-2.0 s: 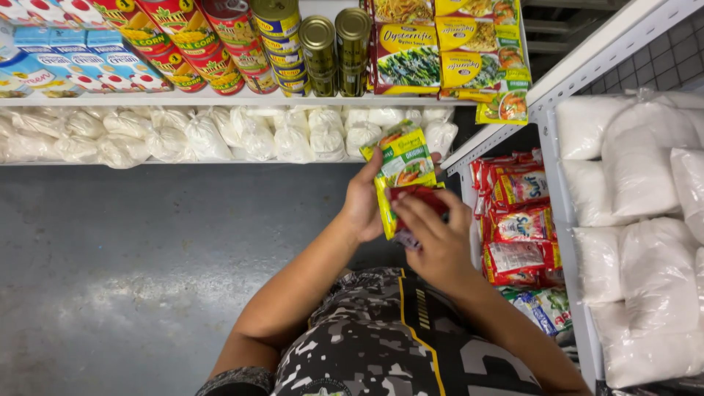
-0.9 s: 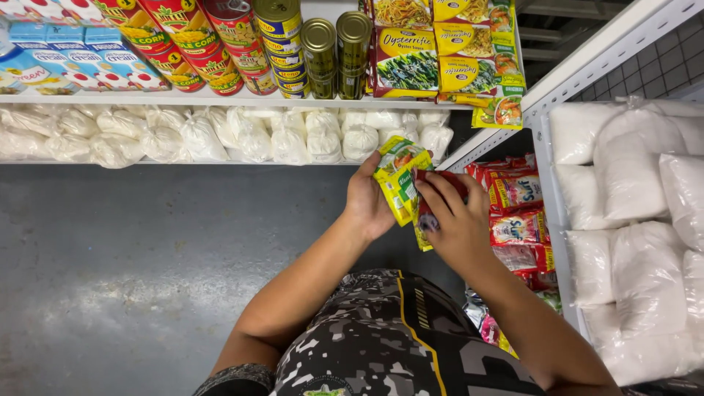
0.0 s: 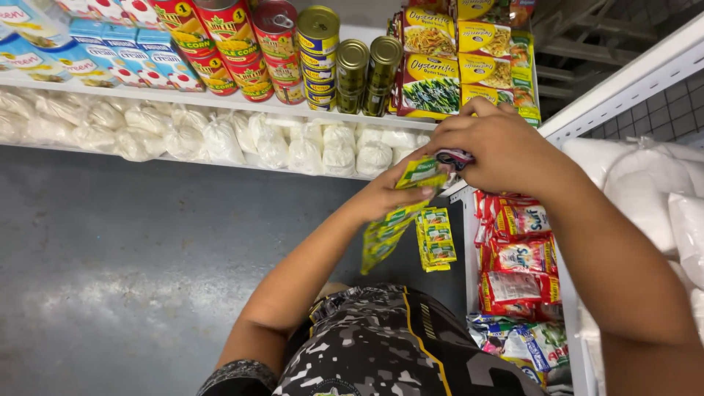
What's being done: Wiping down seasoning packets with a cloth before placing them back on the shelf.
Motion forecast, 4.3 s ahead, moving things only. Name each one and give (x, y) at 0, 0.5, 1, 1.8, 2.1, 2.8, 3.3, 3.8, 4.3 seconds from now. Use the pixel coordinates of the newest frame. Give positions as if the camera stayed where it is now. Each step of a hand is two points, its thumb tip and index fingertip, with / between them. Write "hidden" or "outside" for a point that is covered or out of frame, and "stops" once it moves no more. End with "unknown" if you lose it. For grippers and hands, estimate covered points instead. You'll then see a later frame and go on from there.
dark red patterned cloth: (453, 160) (421, 166) (439, 168) (435, 183) (443, 191) (427, 208) (454, 206) (412, 231) (451, 224)
yellow-green Knorr seasoning packet strip: (401, 209) (409, 143) (413, 178) (436, 149) (424, 174) (424, 164) (410, 173) (409, 158) (418, 163)
left hand: (433, 197)/(434, 147) (406, 162)/(418, 169) (401, 149)/(436, 144) (407, 159)/(442, 164) (406, 163)/(446, 166) (397, 149)/(450, 162) (364, 135)/(433, 141) (358, 128)/(430, 133) (363, 124)/(438, 128)
right hand: (471, 170)/(434, 152) (384, 192)/(414, 142) (426, 181)/(429, 149) (415, 198)/(421, 171) (428, 190)/(438, 170) (414, 222)/(408, 200) (445, 199)/(445, 183) (387, 267)/(387, 234) (433, 228)/(432, 222)

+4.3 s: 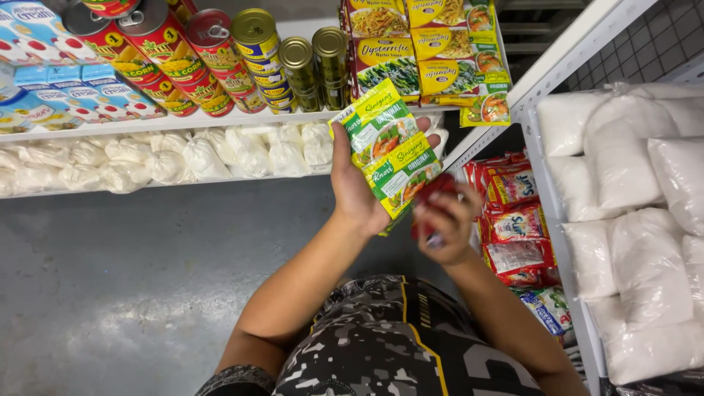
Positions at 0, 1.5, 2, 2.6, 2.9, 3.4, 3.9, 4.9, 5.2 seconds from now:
dark red patterned cloth: (435, 207) (462, 159) (391, 197) (422, 186) (412, 201) (421, 186) (439, 216) (438, 186) (416, 197)
yellow-green Knorr seasoning packet strip: (388, 152) (393, 176) (382, 152) (381, 172) (377, 163) (386, 166) (401, 183) (394, 192) (374, 180)
left hand: (326, 123)/(402, 113) (369, 150)/(418, 149) (339, 152)/(405, 147) (322, 137)/(402, 137) (314, 140)/(387, 126) (333, 142)/(408, 145) (385, 144)/(425, 149) (381, 170)/(417, 173) (343, 145)/(407, 144)
right hand: (418, 213)/(415, 208) (446, 144)/(458, 125) (378, 205)/(370, 174) (408, 196)/(401, 171) (399, 222)/(389, 191) (406, 209)/(399, 177) (454, 182)/(445, 158) (420, 172)/(432, 150) (399, 195)/(398, 171)

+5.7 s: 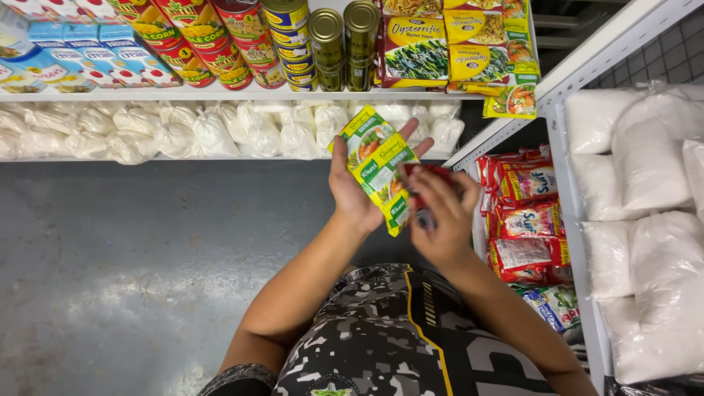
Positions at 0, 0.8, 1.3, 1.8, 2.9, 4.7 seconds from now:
dark red patterned cloth: (427, 192) (410, 203) (458, 173) (425, 215) (477, 272) hidden
yellow-green Knorr seasoning packet strip: (377, 167) (385, 158) (397, 178) (396, 174) (434, 221) (485, 132)
left hand: (333, 134)/(391, 116) (345, 171)/(411, 137) (397, 230)/(430, 171) (417, 241)/(434, 169) (431, 267)/(429, 267) (479, 37)/(479, 27)
right hand: (409, 200)/(409, 177) (384, 225)/(378, 203) (438, 183)/(439, 158) (409, 237)/(402, 219) (458, 204)/(444, 205) unknown

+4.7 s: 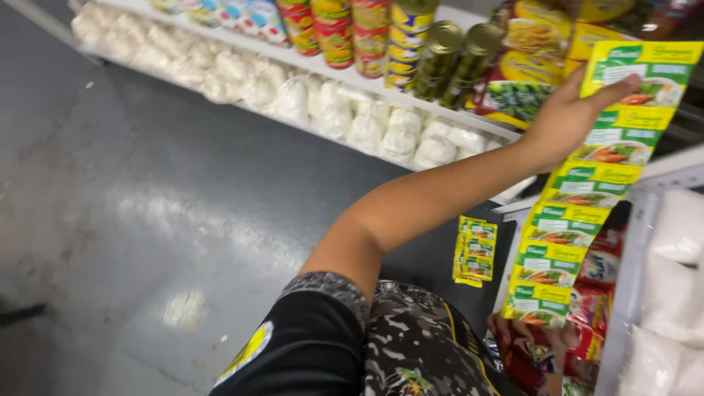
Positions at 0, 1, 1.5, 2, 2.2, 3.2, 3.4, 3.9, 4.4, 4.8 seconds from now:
dark red patterned cloth: hidden (533, 254) (551, 218) (559, 223) (546, 222) (528, 252) (476, 286) (462, 280) (472, 291) (443, 305)
yellow-green Knorr seasoning packet strip: (588, 185) outside outside (701, 117) (684, 118) (594, 131) stops
yellow-green Knorr seasoning packet strip: (479, 250) (479, 250) (479, 250) (479, 250) (479, 250) (479, 250) (479, 250) (479, 211) (489, 216) (452, 210)

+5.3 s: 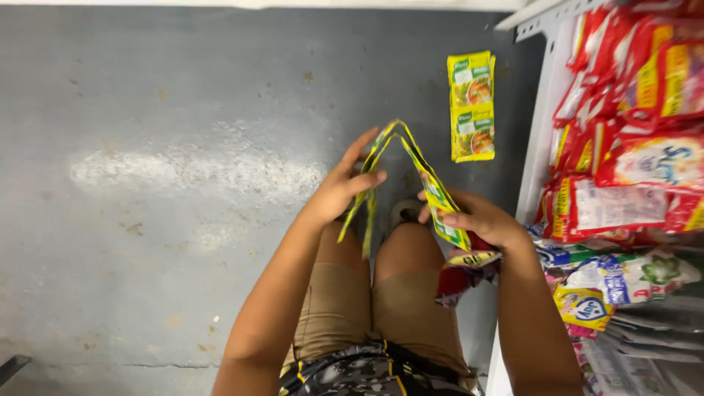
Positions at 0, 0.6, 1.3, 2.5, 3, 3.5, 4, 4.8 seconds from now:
dark red patterned cloth: (468, 270) (568, 370) hidden outside outside (463, 357) (588, 337) outside
yellow-green Knorr seasoning packet strip: (401, 148) (402, 388) outside hidden hidden hidden hidden hidden
left hand: (384, 177)/(376, 130) (334, 295)/(351, 214) outside/(601, 282) outside unknown
right hand: (443, 222)/(424, 203) (461, 341)/(450, 270) unknown

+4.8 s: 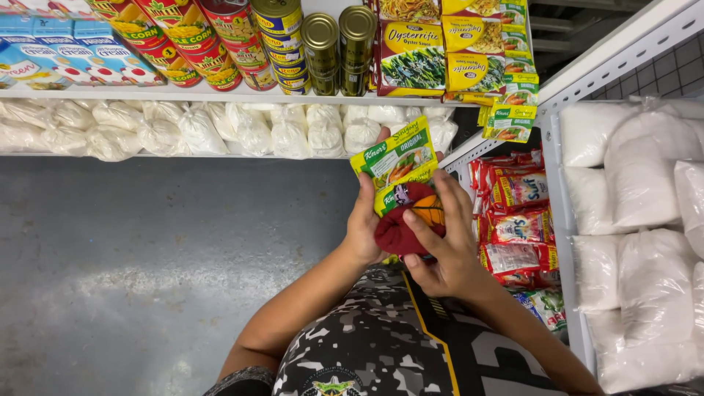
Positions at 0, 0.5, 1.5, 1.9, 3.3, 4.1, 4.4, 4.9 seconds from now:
dark red patterned cloth: (409, 218) (432, 205) (421, 221) (428, 200) (436, 185) (427, 200) (429, 197) (463, 203)
yellow-green Knorr seasoning packet strip: (398, 167) (409, 167) (429, 170) (414, 173) (401, 214) (412, 178) (416, 174) (415, 218)
left hand: (350, 166)/(407, 139) (377, 175)/(409, 129) (378, 189)/(425, 141) (373, 176)/(417, 133) (384, 188)/(424, 178) (384, 178)/(421, 157) (382, 178)/(422, 176) (399, 189)/(436, 184)
right hand: (403, 253)/(399, 213) (401, 233)/(439, 198) (399, 228)/(407, 214) (413, 206)/(433, 195) (412, 185)/(440, 173) (399, 208)/(417, 195) (401, 212)/(421, 195) (444, 204)/(466, 186)

